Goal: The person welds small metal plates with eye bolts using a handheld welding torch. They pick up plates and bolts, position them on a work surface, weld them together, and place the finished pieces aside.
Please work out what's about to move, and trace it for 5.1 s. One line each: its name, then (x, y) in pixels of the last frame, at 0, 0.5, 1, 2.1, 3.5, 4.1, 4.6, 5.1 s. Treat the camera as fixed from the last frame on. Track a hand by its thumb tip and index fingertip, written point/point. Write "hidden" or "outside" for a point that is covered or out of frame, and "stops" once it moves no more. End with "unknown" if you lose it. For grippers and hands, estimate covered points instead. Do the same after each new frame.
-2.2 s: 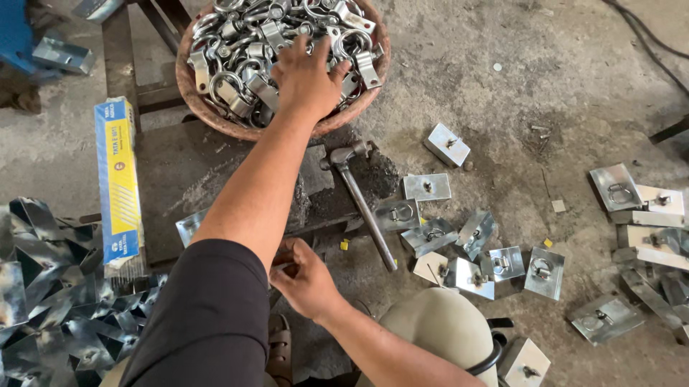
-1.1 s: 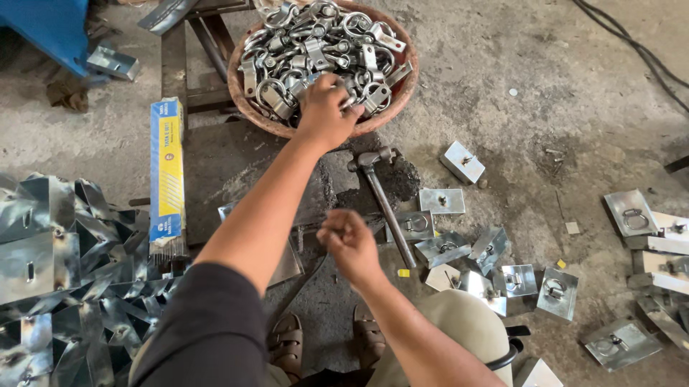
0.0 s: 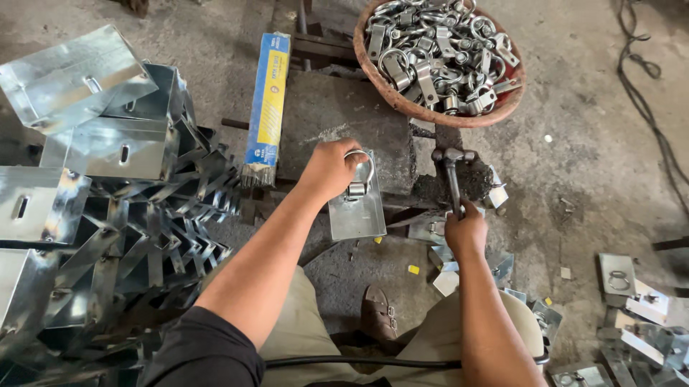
slotted metal box plate: (356, 200) (361, 199) (363, 195) (360, 192) (362, 143) stops
metal ring latch: (358, 177) (364, 173) (364, 169) (357, 172) (362, 138) (358, 135) (361, 137) hidden
steel hammer: (452, 181) (651, 287) (471, 185) (462, 183) (475, 194) stops
welding electrode holder with cable: hidden hidden hidden hidden (594, 317) (471, 195) (429, 199) (423, 200)
left hand: (362, 155)/(361, 153) (371, 152)/(364, 151) (368, 147)/(364, 143) (354, 154)/(351, 142) (361, 130)/(357, 128) (349, 129)/(352, 123) (353, 132)/(354, 125) (346, 130)/(350, 124)
right hand: (450, 214)/(461, 199) (640, 272)/(634, 257) (459, 241)/(459, 249) (470, 224)/(479, 204) (593, 308)/(602, 295) (439, 210)/(465, 192) (397, 218)/(431, 195) (395, 219)/(427, 192)

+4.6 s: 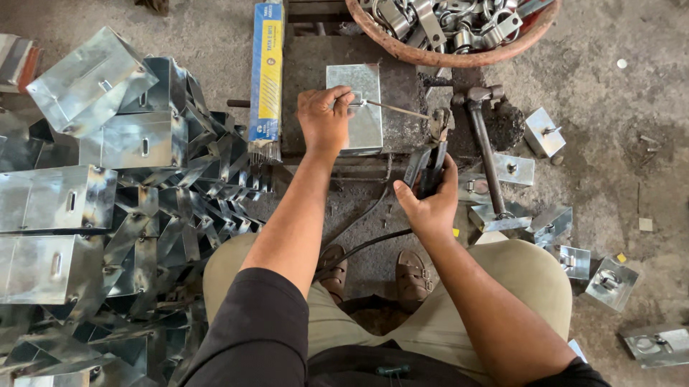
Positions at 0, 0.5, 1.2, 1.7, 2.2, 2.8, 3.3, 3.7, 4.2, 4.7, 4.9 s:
slotted metal box plate: (355, 108) (358, 108) (352, 107) (355, 108) (358, 107) (348, 117) (351, 110) (362, 107) (353, 133) (357, 128) (361, 120)
metal ring latch: (358, 102) hidden hidden (362, 106) (357, 109) (350, 112) (342, 136) (360, 128) (355, 130) hidden hidden
welding electrode holder with cable: (432, 159) (426, 162) (422, 160) (432, 160) (423, 158) (481, 144) (503, 162) (488, 184) (442, 170) (431, 177) (435, 176)
left hand: (349, 98)/(348, 90) (342, 97)/(345, 90) (333, 93)/(339, 89) (345, 98)/(345, 92) (347, 95)/(346, 89) (380, 162)/(315, 135) (303, 158)/(359, 144) (326, 150)/(347, 135) (313, 175)/(306, 109) (317, 172)/(311, 105) (318, 168)/(313, 107)
right hand: (397, 184)/(435, 155) (396, 184)/(429, 153) (392, 184)/(424, 153) (399, 179)/(435, 151) (391, 182)/(426, 147) (448, 161)/(480, 144) (474, 172)/(504, 150) (475, 180)/(504, 163) (418, 188)/(448, 157) (410, 186)/(443, 157) (411, 188)/(432, 159)

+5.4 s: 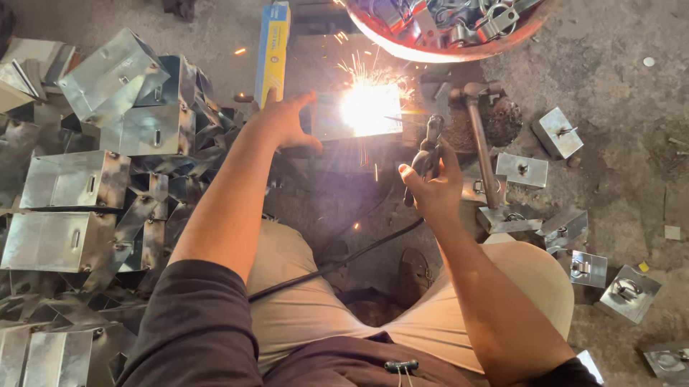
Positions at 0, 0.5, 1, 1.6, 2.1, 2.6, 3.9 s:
welding electrode holder with cable: (426, 158) (425, 156) (424, 153) (419, 145) (326, 198) (316, 192) (321, 191)
left hand: (316, 154)/(312, 92) (318, 154)/(313, 97) (316, 153)/(311, 96) (337, 157)/(308, 108) (393, 277)/(385, 262) (394, 265)/(396, 251) (405, 261)/(401, 244)
right hand: (404, 166)/(423, 143) (404, 165)/(423, 142) (404, 163)/(422, 140) (423, 158)/(444, 127) (354, 202)/(350, 183) (355, 204)/(351, 182) (364, 199)/(360, 176)

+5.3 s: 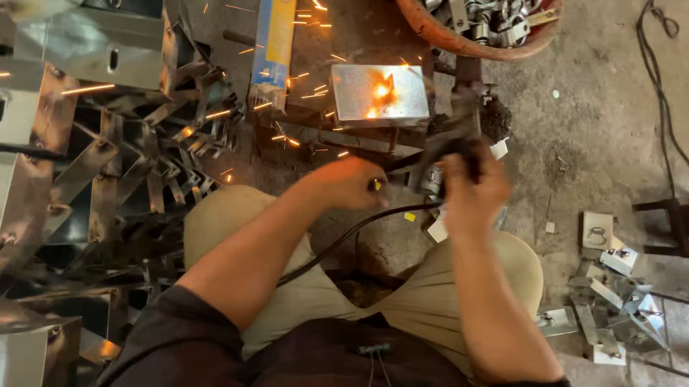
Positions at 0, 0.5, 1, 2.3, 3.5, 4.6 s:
slotted metal box plate: (380, 94) (376, 93) (422, 112) hidden hidden hidden
welding electrode holder with cable: (452, 145) (523, 303) (467, 322) (495, 306) stops
slotted metal box plate: hidden hidden hidden hidden (127, 43) (352, 136)
left hand: (384, 204)/(381, 185) (334, 132)/(346, 56) (417, 155)/(430, 94) (311, 94)/(301, 65) (61, 3)/(102, 15) (465, 40)/outside
right hand: (455, 159)/(470, 141) (544, 301)/(522, 292) (484, 325)/(472, 335) (565, 206)/(549, 213) (413, 155)/(411, 162) (398, 176)/(397, 170)

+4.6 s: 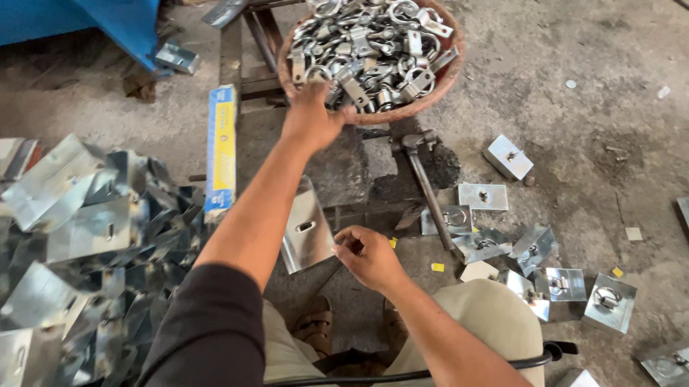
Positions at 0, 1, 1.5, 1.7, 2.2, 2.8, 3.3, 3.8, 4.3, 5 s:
steel hammer: (426, 190) (426, 190) (426, 190) (426, 190) (408, 180) (356, 183) (304, 252) outside (338, 229) (374, 212)
slotted metal box plate: (305, 228) (305, 228) (305, 228) (305, 228) (292, 233) (296, 234) (310, 231) (318, 216) (303, 224) (282, 178)
metal ring latch: hidden (305, 88) (268, 182) (275, 212) (273, 215) (274, 218) (288, 211) (299, 208) (283, 211) (275, 180)
left hand: (351, 109)/(327, 81) (307, 99)/(300, 100) (260, 170)/(263, 165) (249, 178)/(256, 180) (268, 184)/(265, 182) (272, 192)/(266, 187) (287, 196)/(284, 189) (287, 190)/(278, 175) (274, 193)/(270, 185) (274, 194)/(269, 175)
right hand: (336, 250)/(339, 242) (338, 234)/(339, 225) (352, 234)/(358, 224) (374, 223)/(379, 217) (425, 219)/(431, 192) (388, 245)/(393, 241) (360, 296)/(368, 271) (390, 327)/(403, 301) (396, 257)/(413, 243) (424, 225)/(442, 200)

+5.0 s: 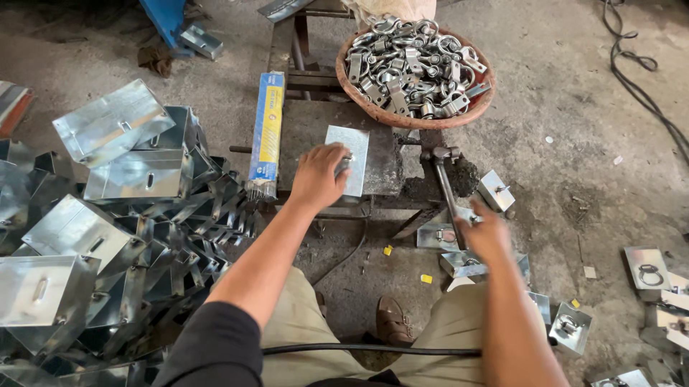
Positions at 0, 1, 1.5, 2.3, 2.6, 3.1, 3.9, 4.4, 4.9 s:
welding electrode holder with cable: hidden (605, 239) (416, 204) (382, 200) (381, 198) (381, 196) (430, 179) (424, 196) (473, 213)
slotted metal box plate: (347, 160) (344, 159) (336, 160) (337, 159) (336, 157) (335, 158) (337, 160) (332, 154) (353, 160)
metal ring latch: (349, 158) (343, 152) (338, 155) hidden hidden hidden (341, 154) (336, 147) (356, 147)
left hand: (346, 171)/(344, 153) (340, 149)/(340, 144) (333, 150)/(331, 145) (333, 150)/(332, 145) (332, 151)/(331, 144) (330, 149)/(330, 147) (321, 150)/(311, 141) (364, 190)/(317, 165) (316, 197)/(369, 196)
right hand: (458, 220)/(474, 201) (625, 235)/(610, 226) (390, 209)/(414, 198) (363, 206)/(387, 191) (361, 206)/(387, 187) (361, 206)/(386, 187) (408, 189)/(436, 174) (409, 212)/(427, 203) (489, 194)/(468, 194)

